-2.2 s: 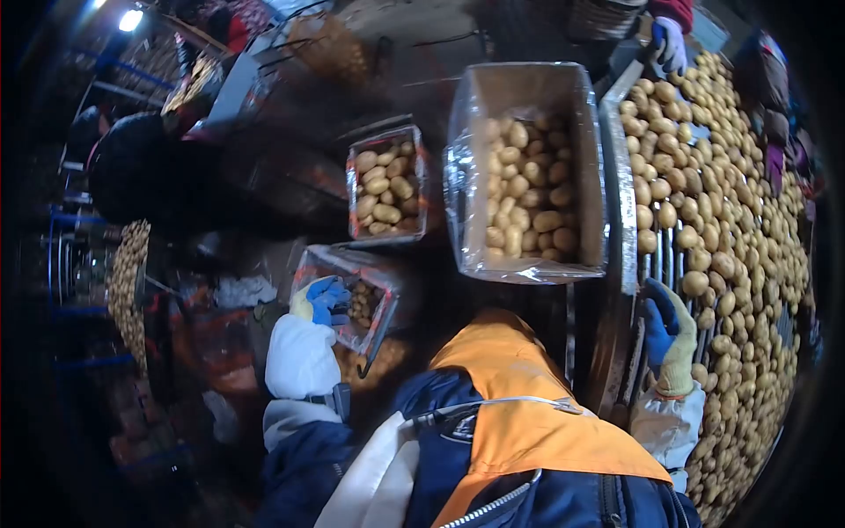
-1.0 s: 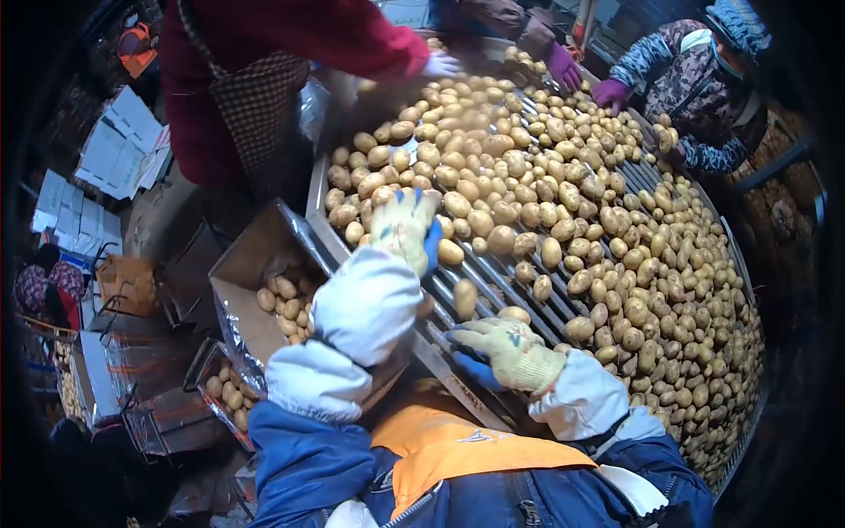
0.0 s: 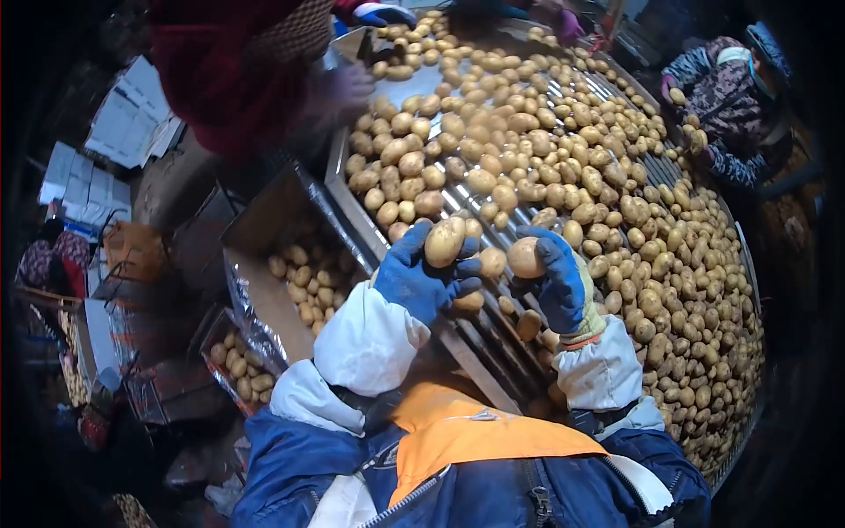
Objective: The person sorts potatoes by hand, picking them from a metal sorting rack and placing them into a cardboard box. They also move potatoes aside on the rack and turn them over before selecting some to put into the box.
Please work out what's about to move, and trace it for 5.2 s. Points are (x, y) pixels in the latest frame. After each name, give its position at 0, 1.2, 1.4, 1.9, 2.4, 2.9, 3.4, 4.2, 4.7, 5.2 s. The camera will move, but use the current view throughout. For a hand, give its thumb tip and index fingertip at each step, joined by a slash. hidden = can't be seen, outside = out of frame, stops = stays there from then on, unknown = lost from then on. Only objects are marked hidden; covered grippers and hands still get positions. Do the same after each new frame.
pinkish tan potato: (526, 256) (274, 398) (239, 401) hidden hidden hidden hidden hidden hidden hidden
left hand: (415, 221)/(456, 225) (244, 393)/(259, 374) (224, 397)/(227, 391) (428, 345)/(425, 306) (474, 264)/(474, 232) (478, 318)/(477, 300) (426, 274)/(452, 249) (323, 286)/(314, 271) (442, 324)/(456, 324) (432, 279)/(415, 236)
right hand: (540, 246)/(521, 236) (462, 323)/(454, 297) (460, 322)/(453, 297) (638, 285)/(670, 266) (514, 288)/(533, 244) (487, 228)/(478, 213) (478, 296)/(490, 231) (491, 270)/(479, 244) (428, 242)/(429, 223) (462, 275)/(455, 238)

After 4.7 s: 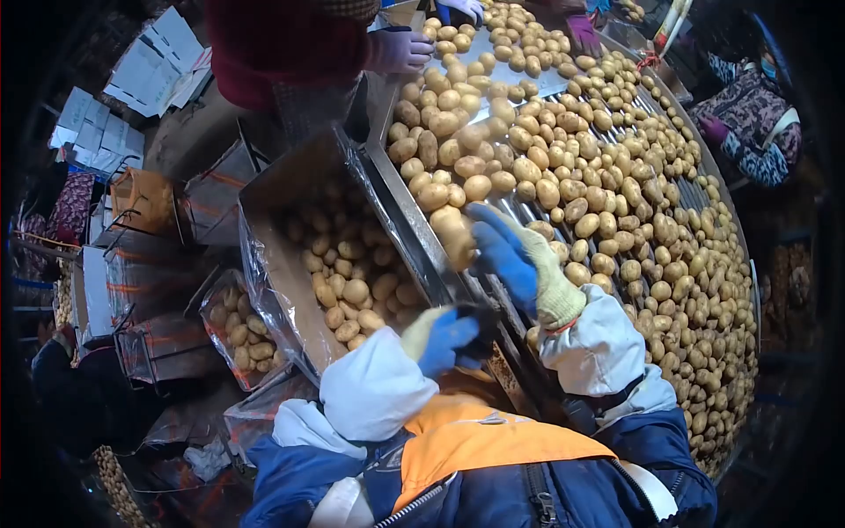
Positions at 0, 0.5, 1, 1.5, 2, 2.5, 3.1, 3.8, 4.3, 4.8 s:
small oblong potato: hidden hidden hidden hidden hidden (501, 203) (509, 265) (484, 262) (517, 248) (515, 254)
left hand: (481, 316)/(491, 316) (476, 267)/(466, 217) (475, 225)/(468, 192) (497, 192)/(498, 182) (508, 213)/(510, 202) (495, 181)/(508, 183) (518, 226)/(530, 229) (495, 209)/(511, 240) (521, 221)/(534, 224) (516, 232)/(537, 232)
right hand: (484, 226)/(482, 206) (504, 267)/(502, 227) (525, 245)/(518, 209) (564, 188)/(563, 169) (561, 215)/(558, 191) (564, 234)/(567, 227) (565, 189)/(575, 168) (572, 181)/(577, 177) (564, 201)/(573, 175) (527, 190)/(531, 158)

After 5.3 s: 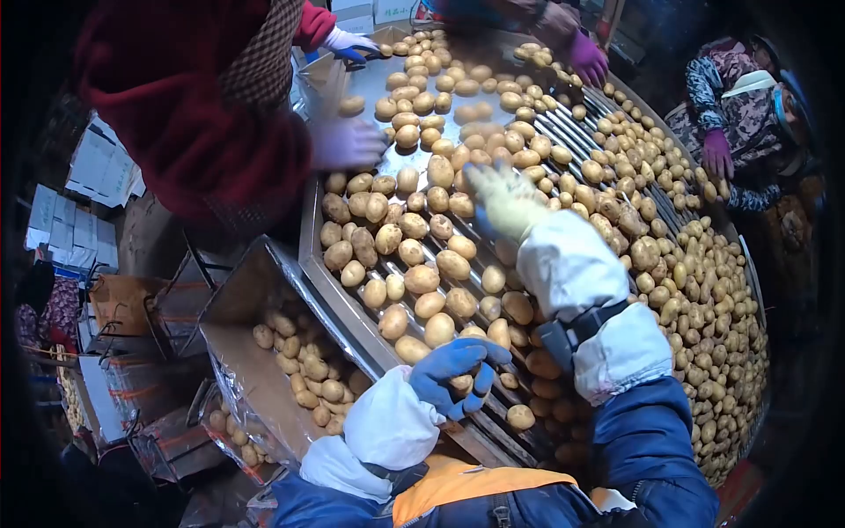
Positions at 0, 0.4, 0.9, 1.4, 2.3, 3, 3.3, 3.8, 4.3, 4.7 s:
small oblong potato: (461, 383) (463, 384) (464, 390) (466, 405) (467, 401) (465, 398) (463, 387) (452, 356) (174, 362) hidden
small yellow potato: hidden hidden hidden (481, 380) hidden hidden (474, 394) (462, 369) (190, 366) hidden
small brown potato: hidden hidden hidden hidden hidden hidden hidden hidden (486, 378) (338, 428)
left hand: (478, 358)/(501, 357) (476, 357)/(506, 363) (479, 354)/(509, 364) (491, 383)/(513, 394) (484, 374)/(508, 384) (481, 365)/(508, 375) (479, 357)/(505, 363) (451, 325)/(480, 316) (163, 364)/(181, 359) (294, 427)/(317, 418)
right hand: (479, 207)/(469, 175) (464, 189)/(458, 169) (436, 216)/(431, 193) (463, 312)/(437, 281) (504, 243)/(531, 195) (489, 280)/(498, 234) (574, 193)/(573, 186) (563, 250)/(559, 223) (508, 389)/(485, 349) (360, 444)/(338, 399)

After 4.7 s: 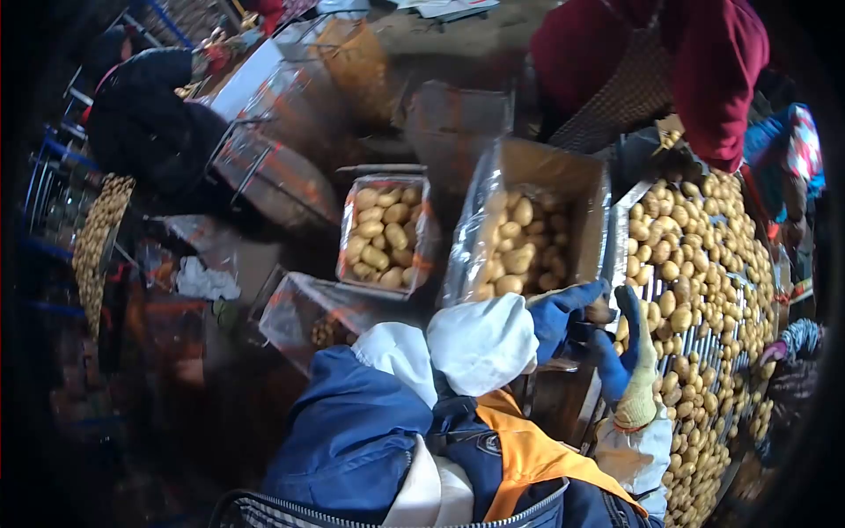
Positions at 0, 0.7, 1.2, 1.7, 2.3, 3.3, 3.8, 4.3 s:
left hand: (564, 279)/(578, 291) (410, 267)/(396, 238) (662, 344)/(682, 339) (683, 307)/(694, 278) (650, 368)/(656, 359) (377, 260)/(395, 262) (566, 363)/(576, 339) (623, 415)/(646, 406)
right hand: (612, 334)/(634, 295) (676, 384)/(699, 383) (658, 412)/(669, 397) (702, 375)/(716, 372) (690, 312)/(700, 283) (603, 372)/(616, 348) (662, 465)/(680, 470) (665, 425)/(685, 422)

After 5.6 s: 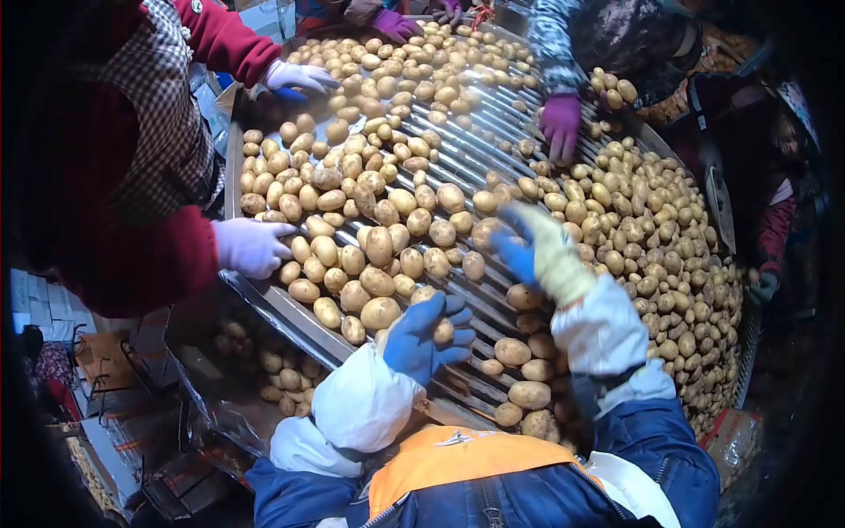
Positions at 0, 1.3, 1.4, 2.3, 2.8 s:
small tan potato: (442, 331) (436, 361) (423, 371) (396, 359) (362, 412)
left hand: (427, 293)/(455, 298) (437, 321)/(466, 324) (428, 326)/(457, 336) (413, 341)/(422, 328) (350, 377)/(371, 361)
right hand: (495, 243)/(501, 210) (438, 339)/(426, 313) (439, 352)/(422, 329) (479, 270)/(469, 254) (420, 347)/(386, 345)

